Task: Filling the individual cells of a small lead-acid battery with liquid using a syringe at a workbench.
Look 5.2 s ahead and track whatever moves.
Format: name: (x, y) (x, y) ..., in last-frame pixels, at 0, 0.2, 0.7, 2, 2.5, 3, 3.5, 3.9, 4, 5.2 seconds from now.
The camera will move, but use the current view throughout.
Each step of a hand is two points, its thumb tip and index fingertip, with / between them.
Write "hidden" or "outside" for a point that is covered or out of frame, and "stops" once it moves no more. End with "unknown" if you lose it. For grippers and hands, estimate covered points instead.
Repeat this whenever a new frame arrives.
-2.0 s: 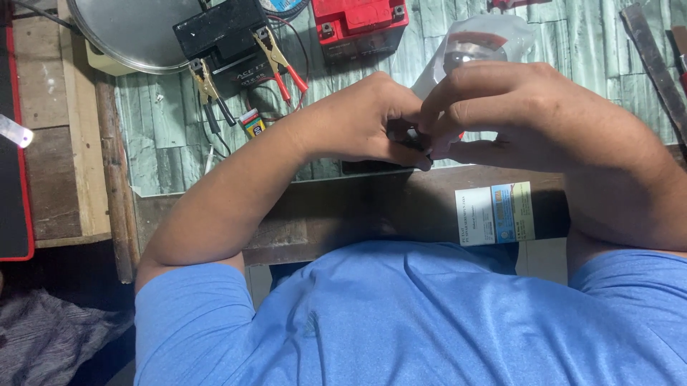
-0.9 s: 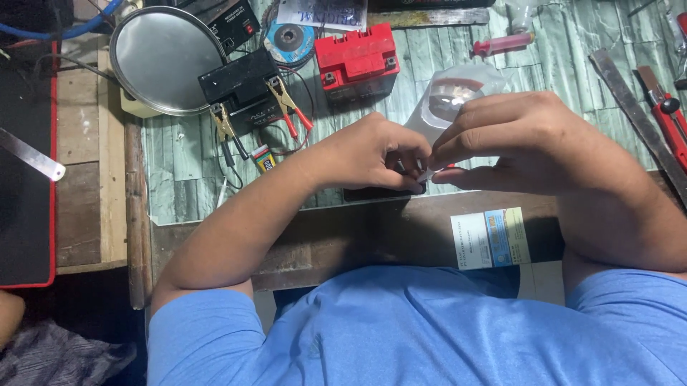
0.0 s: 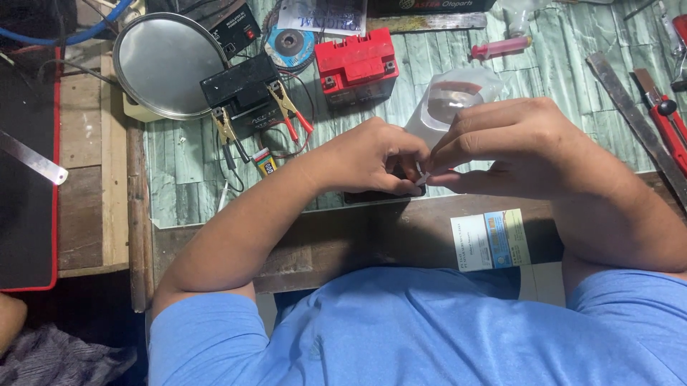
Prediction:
thin clear syringe: (424, 177) (424, 177) (429, 170) (437, 162) stops
right hand: (430, 189)/(438, 175) (430, 185)/(436, 171) (434, 178)/(448, 154) (445, 164)/(484, 124) (445, 161)/(480, 129) (446, 158)/(483, 127) (446, 160)/(483, 129) (447, 165)/(481, 134) (446, 167)/(483, 136) (451, 167)/(463, 126)

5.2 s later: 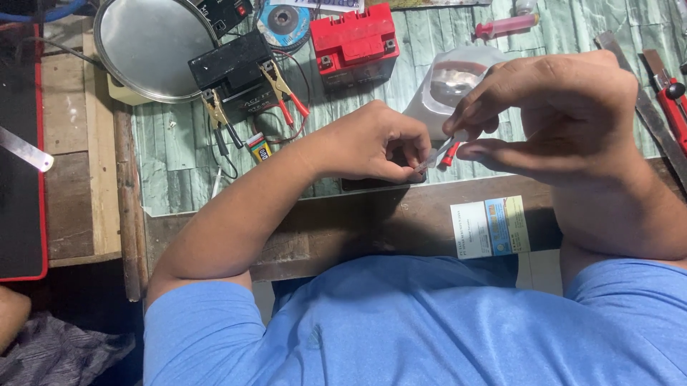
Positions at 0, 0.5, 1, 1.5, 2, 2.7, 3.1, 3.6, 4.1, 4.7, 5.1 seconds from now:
right hand: (456, 153)/(470, 109) (463, 160)/(423, 146) (476, 140)/(414, 157) (471, 125)/(414, 146) (463, 153)/(419, 154) (442, 165)/(426, 147) (429, 178)/(427, 151) (432, 177)/(423, 155) (430, 174)/(426, 155) (434, 172)/(429, 149) (429, 167)/(421, 139)

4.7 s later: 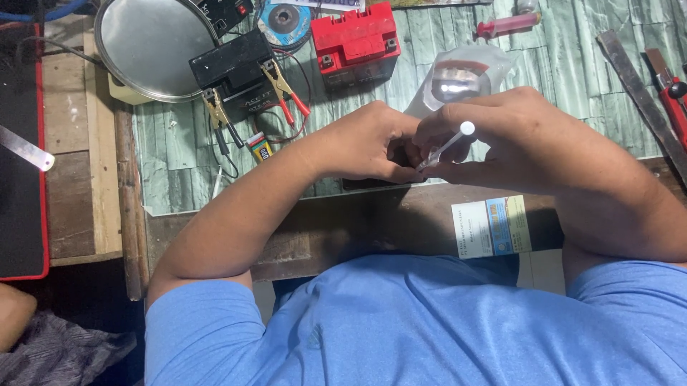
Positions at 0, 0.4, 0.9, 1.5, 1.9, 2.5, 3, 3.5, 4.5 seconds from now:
thin clear syringe: (443, 148) (443, 147) (443, 148) (443, 148) (442, 148) (442, 131) (448, 125) (537, 71) (506, 45)
left hand: (418, 179)/(425, 162) (426, 179)/(420, 164) (424, 179)/(418, 164) (414, 175)/(418, 164) (422, 178)/(416, 163) (427, 176)/(420, 158) (424, 162)/(410, 142) (423, 116)/(389, 138) (426, 145)/(386, 144)
right hand: (434, 171)/(430, 148) (429, 166)/(422, 138) (438, 174)/(432, 101) (443, 188)/(435, 145) (433, 174)/(422, 93) (433, 160)/(455, 74) (436, 155)/(465, 65) (512, 77)/(541, 58) (501, 40)/outside

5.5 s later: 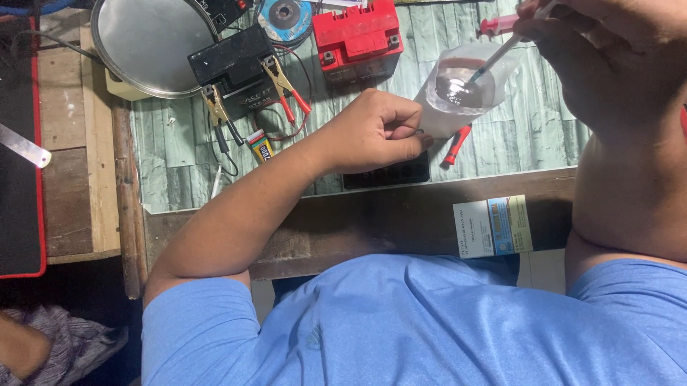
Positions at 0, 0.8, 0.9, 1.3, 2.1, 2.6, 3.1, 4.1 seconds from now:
thin clear syringe: (513, 41) (570, 24) (576, 22) (526, 132) (504, 146) (481, 140) (444, 147) (424, 147)
small black battery with six open cells: (385, 163) (385, 163) (385, 163) (385, 163) (386, 161) (372, 166) stops
left hand: (428, 144)/(386, 139) (429, 138)/(388, 137) (428, 136)/(387, 137) (425, 128)/(391, 138) (374, 197)/(375, 143) (368, 202)/(357, 149) (372, 161)/(376, 141) (406, 142)/(399, 144)

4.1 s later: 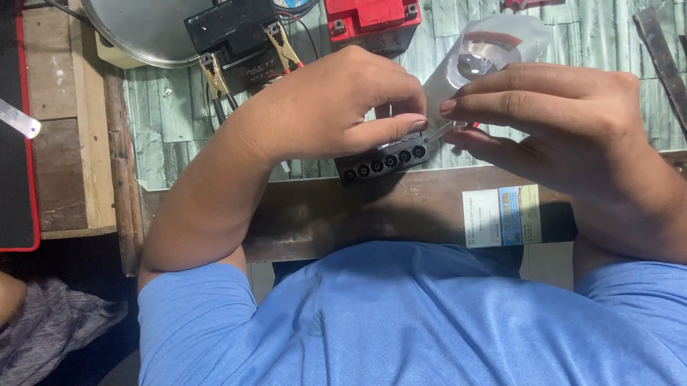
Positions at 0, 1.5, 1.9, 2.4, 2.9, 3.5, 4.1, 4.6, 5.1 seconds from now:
thin clear syringe: (442, 130) hidden (428, 146) (429, 146) (433, 141) (445, 132) stops
left hand: (423, 124)/(414, 126) (411, 143)/(417, 135) (429, 147)/(413, 141) (425, 148)/(422, 143) (425, 144)/(425, 145) (420, 143)/(427, 146) (424, 155)/(416, 150) (417, 153)/(415, 154) (416, 151)/(417, 153)
right hand: (443, 137)/(449, 110) (419, 147)/(408, 133) (434, 142)/(415, 125) (431, 146)/(429, 129) (438, 138)/(445, 118) (459, 126)/(470, 99) (455, 128)/(468, 100) (460, 125)/(467, 109) (462, 128)/(464, 111)

